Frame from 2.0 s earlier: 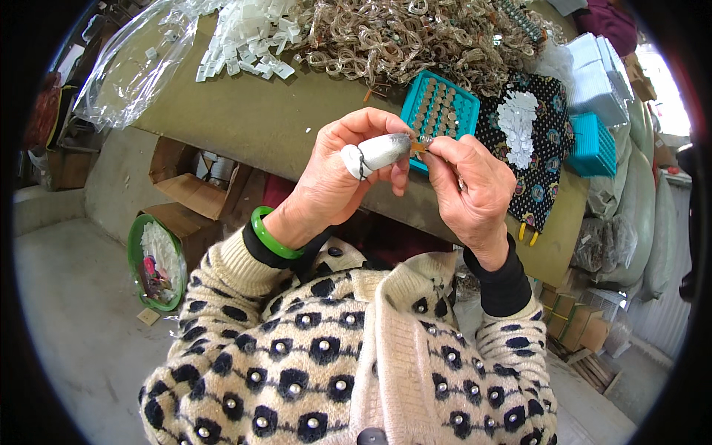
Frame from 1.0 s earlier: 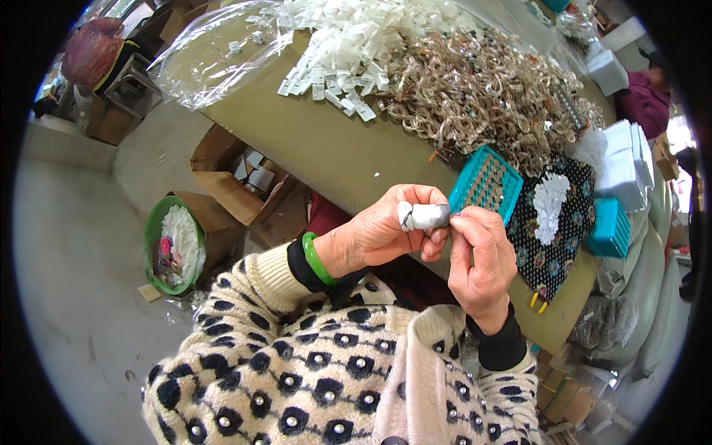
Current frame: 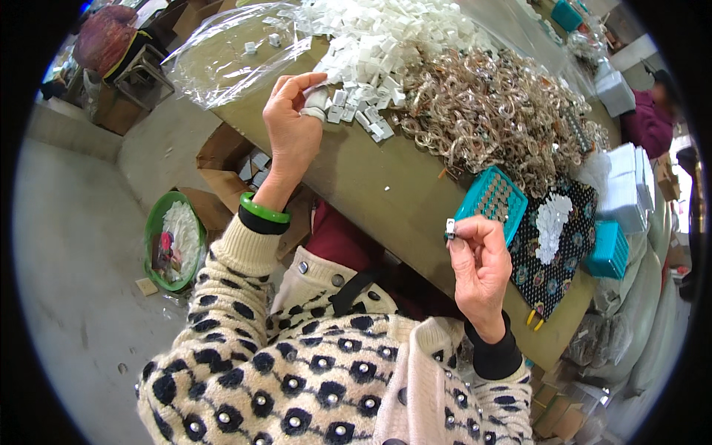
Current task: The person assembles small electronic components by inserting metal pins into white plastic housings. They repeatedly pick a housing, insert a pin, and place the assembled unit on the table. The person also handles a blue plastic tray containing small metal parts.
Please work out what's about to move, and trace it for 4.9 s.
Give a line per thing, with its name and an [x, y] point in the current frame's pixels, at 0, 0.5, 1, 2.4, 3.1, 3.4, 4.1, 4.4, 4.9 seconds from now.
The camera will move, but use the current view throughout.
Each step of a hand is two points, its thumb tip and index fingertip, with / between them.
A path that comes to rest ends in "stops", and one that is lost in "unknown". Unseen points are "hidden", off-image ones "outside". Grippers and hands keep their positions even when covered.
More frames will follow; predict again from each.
white hinged plastic housing: [319, 89] [456, 196] [460, 197] [458, 196] [452, 191] [460, 206] [442, 230] [441, 226] [450, 219]
coiled wire with small metal connector: [451, 229] [468, 222] [476, 214] [464, 213] [457, 218] [456, 225] [435, 244] [440, 240] [449, 234]
left hand: [324, 93]/[326, 78] [449, 211]/[463, 178] [446, 210]/[462, 194] [455, 213]/[453, 197] [443, 198]/[453, 180] [449, 222]/[457, 205] [438, 238]/[446, 230] [443, 237]/[445, 230] [448, 229]/[453, 224]
right hand: [453, 238]/[460, 234] [464, 230]/[473, 227] [478, 226]/[483, 218] [473, 223]/[474, 221] [458, 225]/[460, 212] [463, 228]/[460, 214] [498, 247]/[504, 241] [499, 244]/[505, 240] [516, 228]/[521, 227]

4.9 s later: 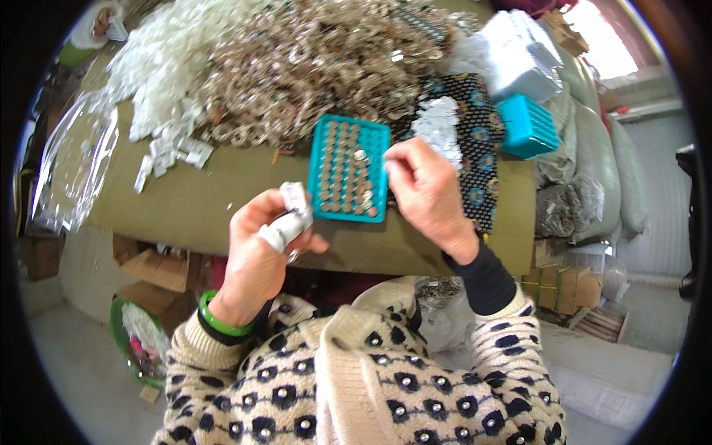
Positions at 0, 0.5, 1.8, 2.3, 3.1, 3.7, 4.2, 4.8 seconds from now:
white hinged plastic housing: [296, 204] [304, 190] [327, 189] [316, 198] [317, 186] [315, 194] [315, 202] [312, 214]
coiled wire with small metal connector: [302, 219] [306, 207] [328, 204] [315, 213] [321, 201] [316, 211] [316, 220] [316, 223]
small silver button cell: hidden [370, 157] [336, 197] [331, 200] [323, 205] hidden hidden hidden
small silver button cell: hidden hidden hidden [355, 157] [330, 189] [319, 205] hidden hidden
left hand: [298, 215]/[303, 205] [297, 211]/[302, 181] [320, 212]/[323, 188] [312, 212]/[316, 197] [294, 204]/[309, 181] [295, 214]/[308, 193] [299, 221]/[307, 202] [292, 226]/[302, 202]
right hand: [390, 164]/[393, 161] [378, 159]/[375, 152] [344, 200]/[337, 188] [362, 168]/[361, 162] [338, 188]/[337, 181] [323, 209]/[325, 193] [321, 196]/[313, 165] [317, 203]/[311, 194]

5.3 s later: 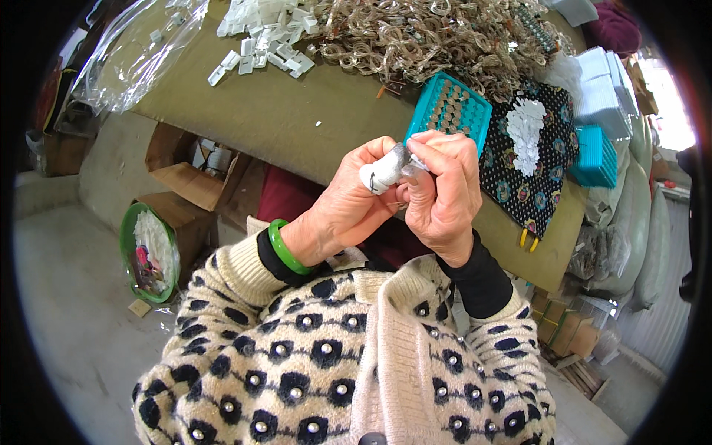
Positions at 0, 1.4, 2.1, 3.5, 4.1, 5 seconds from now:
white hinged plastic housing: [414, 162] [391, 140] [393, 157] [398, 177] [383, 148] [378, 148]
small white plastic tab: hidden [502, 164] [448, 160] [408, 174] hidden hidden
left hand: [395, 158]/[402, 155] [378, 151]/[384, 124] [375, 154]/[390, 135] [391, 176]/[394, 161] [378, 135]/[388, 130] [381, 134]/[386, 136]
right hand: [398, 162]/[410, 138] [502, 172]/[506, 163] [460, 164]/[458, 155] [417, 181]/[420, 175] [478, 26]/[480, 21] [534, 20]/[531, 19]

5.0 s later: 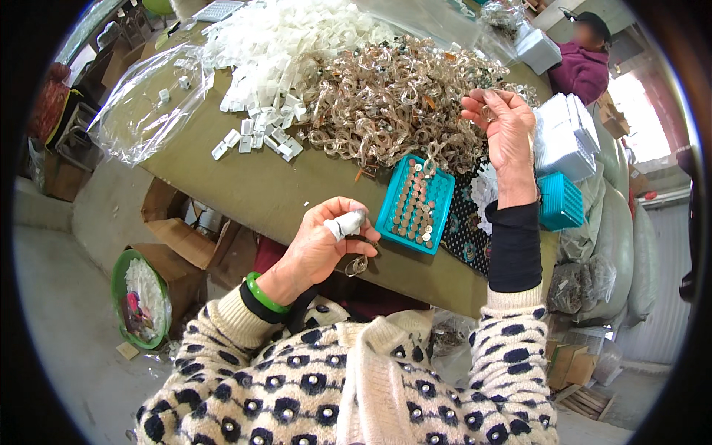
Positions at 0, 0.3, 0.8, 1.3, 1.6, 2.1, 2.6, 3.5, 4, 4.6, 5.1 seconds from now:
white hinged plastic housing: [226, 144] [226, 144] [226, 144] [226, 144] [226, 144] [226, 144] [226, 144] [233, 137] [375, 215] [387, 202] [388, 207]
coiled wire with small metal connector: [487, 113] [472, 123] [413, 220] [406, 235] [410, 240] [415, 240] [411, 245] [378, 228] [394, 226] stops
left hand: [358, 212]/[362, 213] [360, 205]/[369, 202] [367, 196]/[375, 186] [365, 215]/[370, 210] [366, 217]/[367, 220] [357, 217]/[366, 223] [353, 219]/[362, 226] [235, 150]/[231, 143] [364, 226]/[371, 207] [366, 213]/[379, 196] [376, 229]/[380, 204]
right hand: [491, 91]/[488, 89] [467, 129]/[469, 115] [403, 218]/[400, 207] [390, 224]/[388, 217] [390, 229]/[389, 223] [391, 229]/[398, 232] [379, 237]/[379, 219] [379, 236]/[387, 226] [392, 232]/[397, 228] [405, 225]/[407, 217] [401, 227]/[400, 222]

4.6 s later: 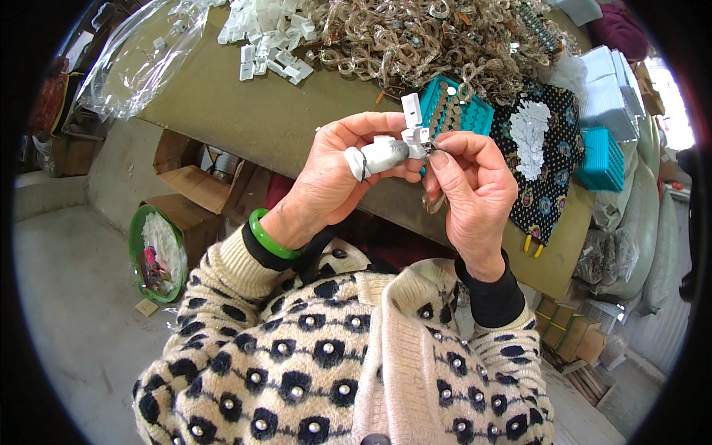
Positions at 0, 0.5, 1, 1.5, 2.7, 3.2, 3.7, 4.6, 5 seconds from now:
white hinged plastic housing: [415, 126] [415, 131] [398, 129] [386, 129] [398, 176] [395, 160] [407, 153] [426, 152] [427, 152]
coiled wire with small metal connector: [429, 152] [428, 155] [415, 148] [415, 149] [393, 188] [398, 176] [402, 165] [423, 164] [422, 164]
small silver button cell: hidden hidden hidden hidden hidden hidden [464, 146] [435, 160] [427, 162]
left hand: [389, 140]/[404, 121] [401, 159]/[405, 129] [402, 153]/[396, 132] [370, 129]/[397, 121] [386, 188]/[399, 174] [390, 165]/[397, 150] [394, 166]/[406, 146] [420, 177]/[421, 152] [422, 176]/[421, 151]
right hand: [437, 156]/[439, 147] [432, 158]/[431, 153] [425, 163]/[421, 153] [421, 157]/[427, 151] [468, 135]/[472, 130] [468, 140]/[472, 137] [472, 150]/[470, 141] [441, 168]/[438, 152] [439, 177]/[435, 158]

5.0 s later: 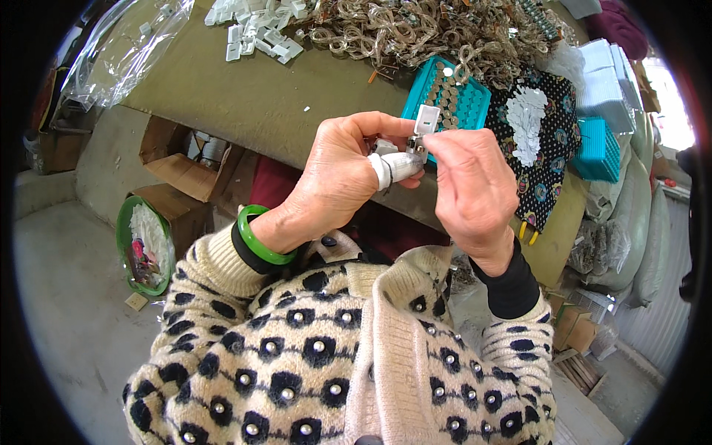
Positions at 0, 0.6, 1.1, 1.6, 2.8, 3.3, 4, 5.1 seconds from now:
white hinged plastic housing: [424, 131] [407, 136] [416, 124] [417, 127] [425, 142] [416, 147] [397, 161] [391, 139]
small silver button cell: hidden [453, 121] [451, 122] [423, 140] hidden hidden hidden hidden
left hand: [417, 158]/[416, 132] [396, 146]/[404, 138] [389, 130]/[412, 117] [388, 135]/[407, 123] [391, 147]/[410, 134] [394, 147]/[403, 128] [372, 138]/[387, 129] [362, 142]/[384, 122]
right hand: [435, 159]/[432, 138] [458, 124]/[459, 114] [455, 129]/[460, 125] [424, 144]/[433, 133] [444, 131]/[440, 107] [423, 143]/[425, 123] [402, 168]/[415, 131] [502, 164]/[506, 158]

